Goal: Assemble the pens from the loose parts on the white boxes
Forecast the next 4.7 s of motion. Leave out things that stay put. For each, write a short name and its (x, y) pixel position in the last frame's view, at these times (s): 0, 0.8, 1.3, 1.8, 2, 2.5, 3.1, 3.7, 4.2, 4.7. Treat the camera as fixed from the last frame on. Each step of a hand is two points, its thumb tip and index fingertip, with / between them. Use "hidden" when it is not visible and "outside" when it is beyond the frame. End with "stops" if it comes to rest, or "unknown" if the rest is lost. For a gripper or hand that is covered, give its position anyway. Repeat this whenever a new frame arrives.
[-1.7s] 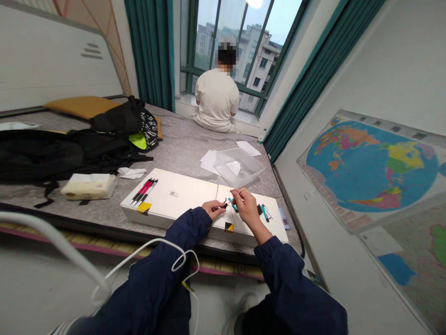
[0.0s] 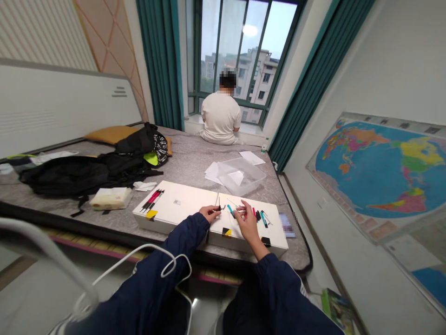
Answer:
black pen grip section: (217, 208) (213, 205) (223, 201) (231, 200) (225, 201) (210, 209) (217, 211) (215, 209) (220, 212) (225, 212)
left hand: (221, 213)/(221, 209) (219, 209)/(215, 205) (227, 208)/(227, 204) (233, 206)/(234, 203) (227, 205)/(228, 203) (213, 212)/(213, 210) (216, 215)/(217, 213) (214, 214)/(216, 211) (222, 218)/(225, 216) (228, 216)/(229, 214)
right hand: (236, 212)/(240, 204) (243, 225)/(241, 227) (242, 226)/(242, 229) (245, 212)/(246, 214) (241, 206)/(240, 205) (229, 206)/(228, 204) (233, 213)/(234, 211) (240, 213)/(243, 213) (255, 224)/(257, 224) (254, 235)/(255, 234)

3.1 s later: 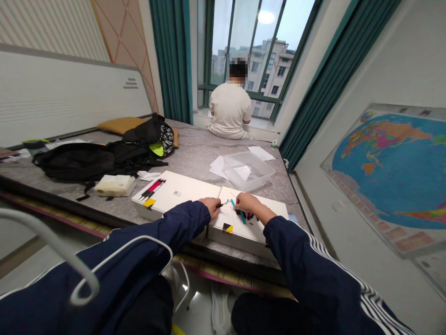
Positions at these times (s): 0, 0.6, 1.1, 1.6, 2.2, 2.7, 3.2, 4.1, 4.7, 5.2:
black pen grip section: (219, 205) (217, 203) (223, 207) (228, 206) (224, 210) (212, 211) (213, 208) (213, 209) (212, 205) (214, 208)
teal pen barrel: (233, 204) (233, 204) (233, 204) (233, 204) (233, 204) (233, 204) (233, 204) (233, 204) (238, 203) (238, 212)
left hand: (218, 210)/(219, 207) (215, 208)/(218, 205) (224, 213)/(227, 211) (230, 212)/(232, 209) (226, 216)/(228, 214) (216, 216)/(218, 213) (216, 211)/(219, 209) (217, 213)/(219, 211) (214, 208)/(217, 208) (213, 210)/(216, 212)
right hand: (236, 208)/(238, 207) (244, 209)/(247, 209) (260, 222)/(263, 222) (259, 233)/(260, 233) (264, 217)/(263, 217) (257, 217)/(255, 215) (251, 213)/(248, 212) (236, 209)/(237, 206) (240, 209)/(241, 206) (243, 216)/(242, 212)

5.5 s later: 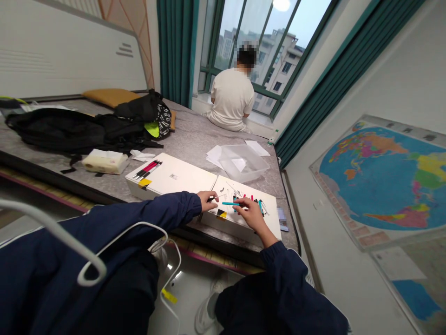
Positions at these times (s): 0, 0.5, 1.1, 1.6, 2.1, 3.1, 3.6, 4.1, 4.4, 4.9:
black pen grip section: (211, 199) (215, 198) (222, 199) (214, 193) (213, 194) (214, 200) (214, 199) (212, 200) (213, 200) (215, 209)
teal pen barrel: (230, 204) (229, 206) (221, 190) (214, 184) (213, 186) (215, 190) (215, 189) (214, 190) (214, 190) (219, 196)
left hand: (217, 205)/(216, 202) (224, 204)/(219, 203) (225, 193)/(222, 192) (218, 188)/(215, 187) (217, 189)/(214, 188) (219, 193)/(215, 193) (219, 193)/(214, 193) (218, 194)/(213, 193) (219, 194)/(214, 193) (222, 200)/(217, 200)
right hand: (235, 206)/(234, 203) (231, 209)/(231, 206) (234, 196)/(234, 195) (228, 197)/(225, 195) (228, 196)/(227, 197) (222, 187)/(219, 185) (230, 188)/(227, 182) (230, 210)/(227, 210) (229, 210)/(229, 209) (223, 197)/(221, 198)

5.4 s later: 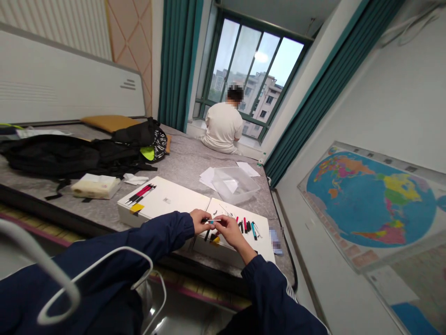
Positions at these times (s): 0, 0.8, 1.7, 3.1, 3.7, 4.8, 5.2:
teal pen barrel: (211, 222) (211, 219) (210, 218) (221, 222) (223, 222) (218, 223) (222, 227)
left hand: (215, 227)/(210, 227) (214, 226)/(210, 224) (215, 223)/(209, 222) (213, 220)/(203, 229) (212, 223)/(203, 225) (205, 223)/(219, 218) (217, 221)/(220, 222)
right hand: (213, 223)/(212, 222) (215, 219)/(213, 219) (214, 217)/(212, 218) (223, 221)/(220, 218) (222, 224)/(219, 222) (219, 224)/(217, 222) (217, 227)/(217, 226)

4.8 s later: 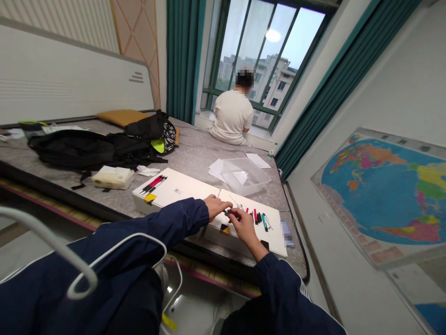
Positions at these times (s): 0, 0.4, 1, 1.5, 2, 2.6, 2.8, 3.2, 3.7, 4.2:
black pen grip section: hidden hidden hidden (225, 217) (228, 219) (232, 228) (232, 226) (231, 225) (231, 225) (221, 225)
teal pen barrel: (229, 213) (232, 217) (235, 220) (232, 223) (231, 227) (234, 235) (233, 244) (231, 236) (232, 234) (233, 238)
left hand: (215, 212)/(229, 208) (228, 211)/(230, 212) (227, 220)/(231, 214) (222, 215)/(224, 216) (231, 220)/(231, 209) (235, 227)/(233, 222) (234, 226)/(234, 220) (233, 225)/(233, 220) (231, 226)/(232, 220) (218, 225)/(221, 222)
right hand: (229, 214)/(227, 212) (227, 217)/(227, 216) (231, 220)/(231, 220) (232, 224)/(231, 221) (231, 228)/(230, 227) (235, 239)/(233, 234) (235, 238)/(229, 238) (236, 238)/(228, 241) (237, 239)/(230, 240) (233, 241)/(231, 236)

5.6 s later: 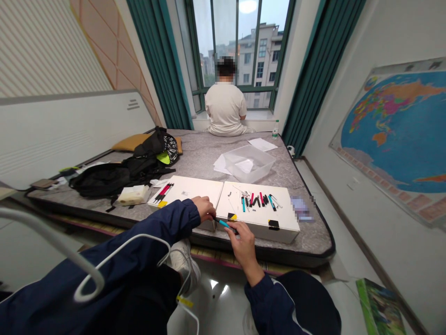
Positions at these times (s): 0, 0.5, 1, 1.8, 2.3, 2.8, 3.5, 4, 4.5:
black pen grip section: (215, 218) (212, 221) (211, 206) (209, 211) (213, 212) (216, 208) (220, 214) (217, 214) (215, 212)
teal pen barrel: (226, 225) (223, 226) (221, 201) (213, 198) (219, 214) (222, 209) (222, 195) (220, 196) (216, 194)
left hand: (212, 218)/(214, 218) (211, 224)/(219, 220) (215, 208)/(217, 208) (215, 209)/(214, 207) (216, 217)/(221, 214) (221, 212)/(225, 209) (225, 207)/(226, 204) (224, 208)/(225, 201) (220, 204)/(221, 200)
right hand: (229, 228)/(226, 225) (225, 229)/(223, 227) (239, 207)/(238, 205) (235, 193)/(229, 191) (252, 189)/(250, 188) (250, 189)/(246, 188) (254, 186)/(252, 186) (248, 189)/(247, 189) (248, 195)/(248, 194)

